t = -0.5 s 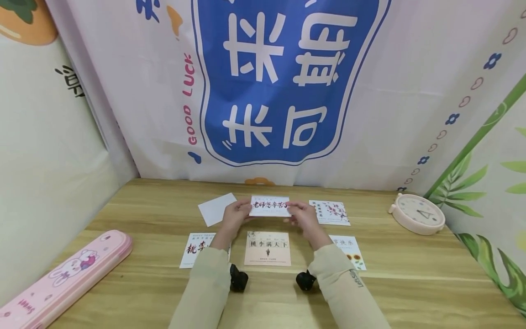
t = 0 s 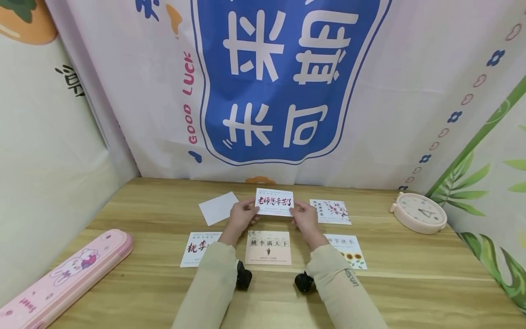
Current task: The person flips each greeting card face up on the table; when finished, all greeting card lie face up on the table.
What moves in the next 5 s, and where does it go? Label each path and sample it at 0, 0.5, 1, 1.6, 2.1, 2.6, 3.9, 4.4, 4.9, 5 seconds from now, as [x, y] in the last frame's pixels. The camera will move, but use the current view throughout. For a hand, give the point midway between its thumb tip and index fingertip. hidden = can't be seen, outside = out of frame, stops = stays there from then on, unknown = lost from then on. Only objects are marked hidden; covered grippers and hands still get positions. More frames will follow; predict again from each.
left hand: [250, 204] [255, 210] [255, 212] [253, 209] [214, 195] [198, 216] [196, 213] [197, 213] [193, 210] [194, 209]
right hand: [284, 205] [280, 211] [281, 211] [279, 207] [250, 200] [237, 205] [228, 220] stops

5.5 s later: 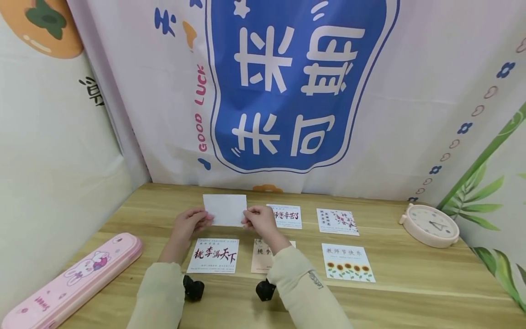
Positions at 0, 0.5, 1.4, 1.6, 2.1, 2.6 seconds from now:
left hand: [200, 211] [202, 211] [209, 217] [209, 215] [205, 219] [205, 221]

